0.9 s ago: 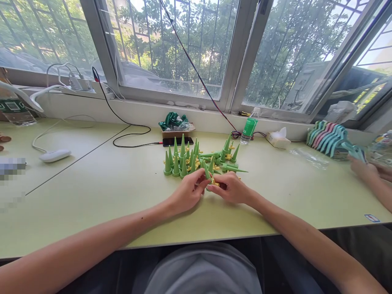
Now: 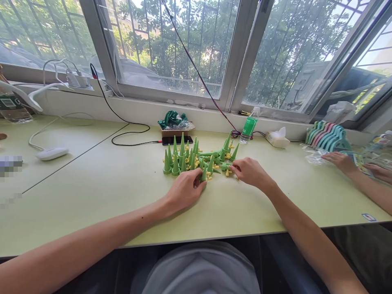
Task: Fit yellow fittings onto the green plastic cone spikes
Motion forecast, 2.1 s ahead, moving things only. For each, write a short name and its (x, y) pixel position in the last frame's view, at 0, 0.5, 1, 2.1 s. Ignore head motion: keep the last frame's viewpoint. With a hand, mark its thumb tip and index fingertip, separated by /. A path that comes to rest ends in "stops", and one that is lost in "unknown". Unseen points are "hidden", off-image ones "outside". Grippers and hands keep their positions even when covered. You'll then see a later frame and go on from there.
small yellow fitting: (228, 173) (228, 173) (228, 173) (215, 169)
right hand: (232, 167)/(240, 175) (236, 176)/(237, 178) (234, 171)/(232, 177) (216, 171)/(218, 174)

